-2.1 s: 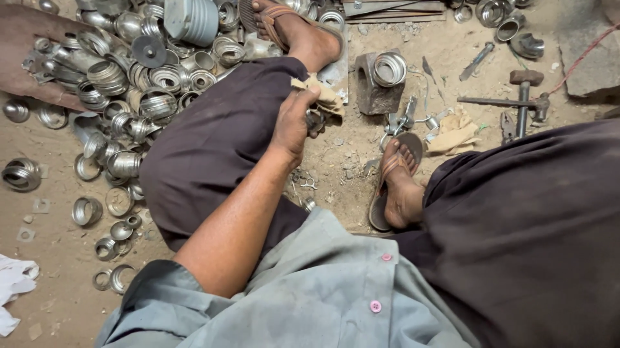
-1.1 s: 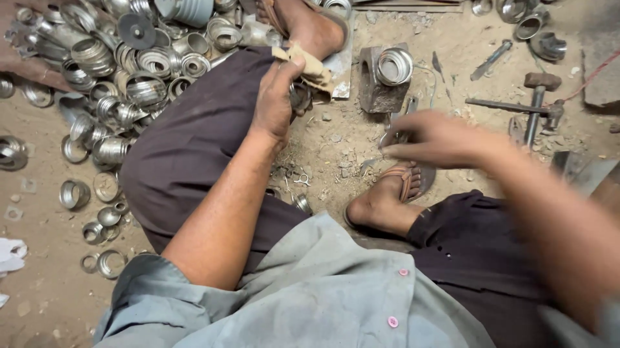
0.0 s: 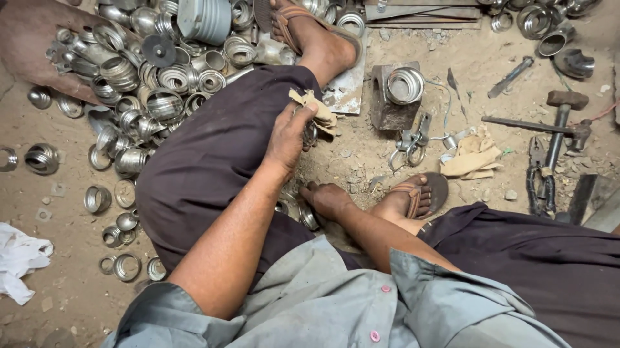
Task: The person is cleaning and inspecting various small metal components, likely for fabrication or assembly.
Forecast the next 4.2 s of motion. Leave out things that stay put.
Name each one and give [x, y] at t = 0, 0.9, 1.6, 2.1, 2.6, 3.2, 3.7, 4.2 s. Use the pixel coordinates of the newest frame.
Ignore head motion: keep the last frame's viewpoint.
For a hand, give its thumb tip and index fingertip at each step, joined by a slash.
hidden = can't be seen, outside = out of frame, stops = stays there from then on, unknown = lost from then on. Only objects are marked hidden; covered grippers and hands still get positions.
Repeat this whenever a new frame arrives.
beige cleaning rag: [317, 109] [312, 103] [319, 100] [332, 108] [365, 131] [405, 138] [378, 137] [374, 133]
ridged steel ring: [309, 134] [307, 126] [312, 124] [323, 133] [356, 153] [356, 150] [356, 135] [357, 139]
left hand: [310, 106]/[310, 101] [303, 99]/[313, 98] [309, 96]/[318, 94] [325, 105]/[330, 107] [362, 129]/[362, 136] [357, 121]/[378, 133] [339, 103]/[361, 94] [356, 108]/[367, 100]
right hand: [311, 200]/[305, 194] [328, 109]/[337, 86] [381, 185]/[378, 179] [452, 166]/[452, 164] [451, 126]/[451, 111] [397, 147]/[398, 124] [385, 139]/[377, 120] [374, 135]/[376, 119]

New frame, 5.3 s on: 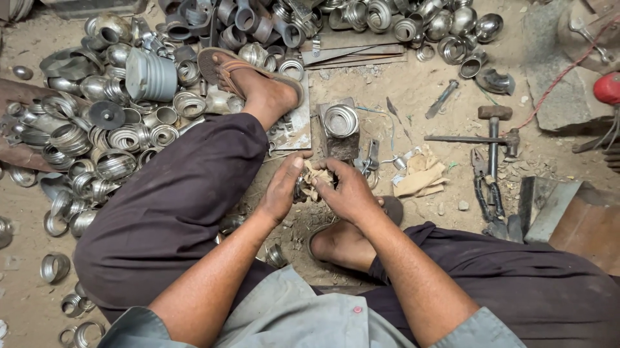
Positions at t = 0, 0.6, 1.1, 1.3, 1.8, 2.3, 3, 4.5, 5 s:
beige cleaning rag: [315, 179] [315, 179] [316, 179] [316, 179] [321, 168] [327, 171] [327, 159] [329, 158] [347, 168]
ridged steel ring: [301, 188] [300, 187] [300, 189] [301, 188] [301, 180] [300, 171] [310, 170] [312, 176] [317, 168]
left hand: [298, 159]/[312, 155] [299, 160]/[313, 155] [299, 159]/[313, 156] [299, 159]/[313, 155] [290, 156]/[310, 164] [280, 149]/[303, 152] [287, 148]/[313, 148] [296, 150]/[323, 163] [302, 159]/[320, 147]
right hand: [315, 181]/[316, 165] [316, 181]/[316, 165] [315, 182]/[317, 165] [315, 181]/[317, 165] [323, 170]/[325, 154] [325, 171]/[326, 160] [323, 163]/[326, 150] [326, 169]/[329, 152] [342, 166]/[345, 159]

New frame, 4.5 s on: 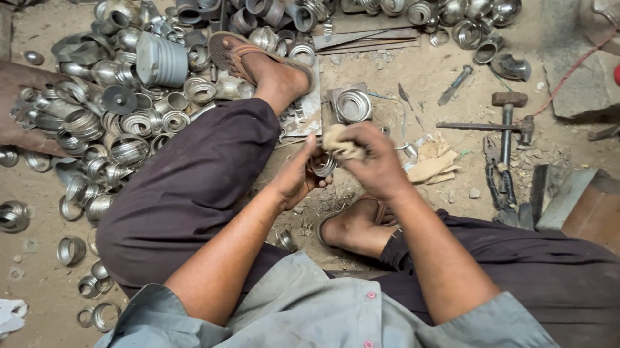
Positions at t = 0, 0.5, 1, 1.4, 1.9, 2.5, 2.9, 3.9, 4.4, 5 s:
beige cleaning rag: [342, 143] [359, 154] [341, 146] [342, 158] [354, 141] [342, 148] [368, 159] [495, 119] [397, 120] [368, 122]
ridged steel ring: [322, 162] [327, 154] [327, 157] [332, 160] [322, 142] [331, 155] [338, 158] [402, 91] [442, 48] [442, 48]
left hand: [308, 135]/[335, 148] [315, 144]/[332, 132] [326, 158]/[333, 132] [325, 154]/[334, 135] [303, 133]/[313, 137] [330, 150]/[336, 149] [347, 172]/[336, 139] [351, 185]/[343, 142] [345, 180]/[340, 149] [344, 179]/[339, 155]
right hand: [339, 154]/[342, 137] [354, 152]/[357, 145] [340, 147]/[342, 139] [359, 173]/[348, 167] [348, 152]/[353, 138] [350, 154]/[341, 137] [376, 142]/[368, 146] [506, 92]/[504, 97] [387, 116]/[391, 113] [352, 128]/[361, 111]

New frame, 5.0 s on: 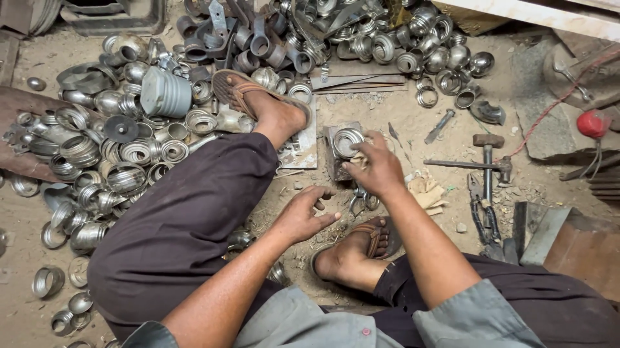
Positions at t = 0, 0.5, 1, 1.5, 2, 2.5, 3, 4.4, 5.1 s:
beige cleaning rag: [360, 161] [366, 150] [376, 176] [347, 171] [354, 195] [364, 186] [331, 184] [376, 154] [470, 205]
ridged steel ring: [348, 142] [347, 142] [337, 183] [338, 188] [339, 173] [343, 205] [324, 190] [370, 165] [410, 215]
left hand: [339, 216]/[333, 193] [333, 204]/[329, 179] [324, 185]/[333, 180] [330, 194]/[337, 190] [321, 185]/[331, 180] [333, 203]/[337, 186] [331, 197]/[334, 187] [373, 171]/[379, 158] [373, 226]/[382, 201]
right hand: [345, 166]/[354, 150] [354, 152]/[354, 150] [377, 168]/[370, 158] [352, 177]/[342, 168] [358, 180]/[344, 168] [359, 195]/[350, 187] [337, 193]/[330, 179] [382, 170]/[374, 154] [470, 191]/[459, 190]

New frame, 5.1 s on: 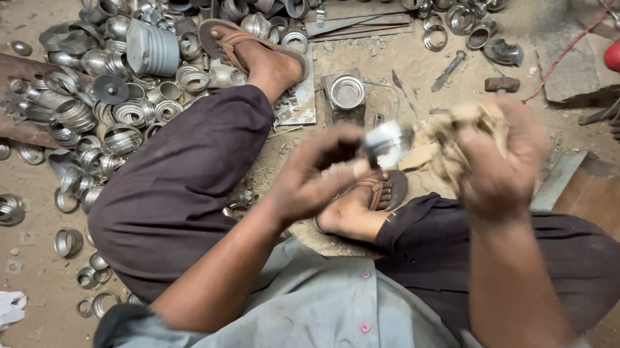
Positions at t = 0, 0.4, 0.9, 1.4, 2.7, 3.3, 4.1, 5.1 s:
beige cleaning rag: [463, 140] [460, 198] [378, 158] [369, 158] [375, 149] [374, 150] [366, 153] [362, 154]
ridged steel ring: [387, 143] [382, 195] [353, 160] [352, 162] [348, 148] [350, 153] [346, 157] [333, 143]
left hand: [359, 168]/[368, 142] [356, 214]/[368, 189] [346, 176]/[351, 159] [348, 175]/[352, 159] [342, 168]/[346, 154] [337, 161]/[347, 165] [346, 176]/[349, 137] [321, 140]/[333, 135]
right hand: [464, 125]/[450, 124] [467, 189]/[453, 178] [372, 158]/[371, 144] [367, 160]/[369, 145] [370, 150]/[366, 140] [363, 153]/[367, 139] [358, 159]/[359, 144] [355, 165]/[356, 147]

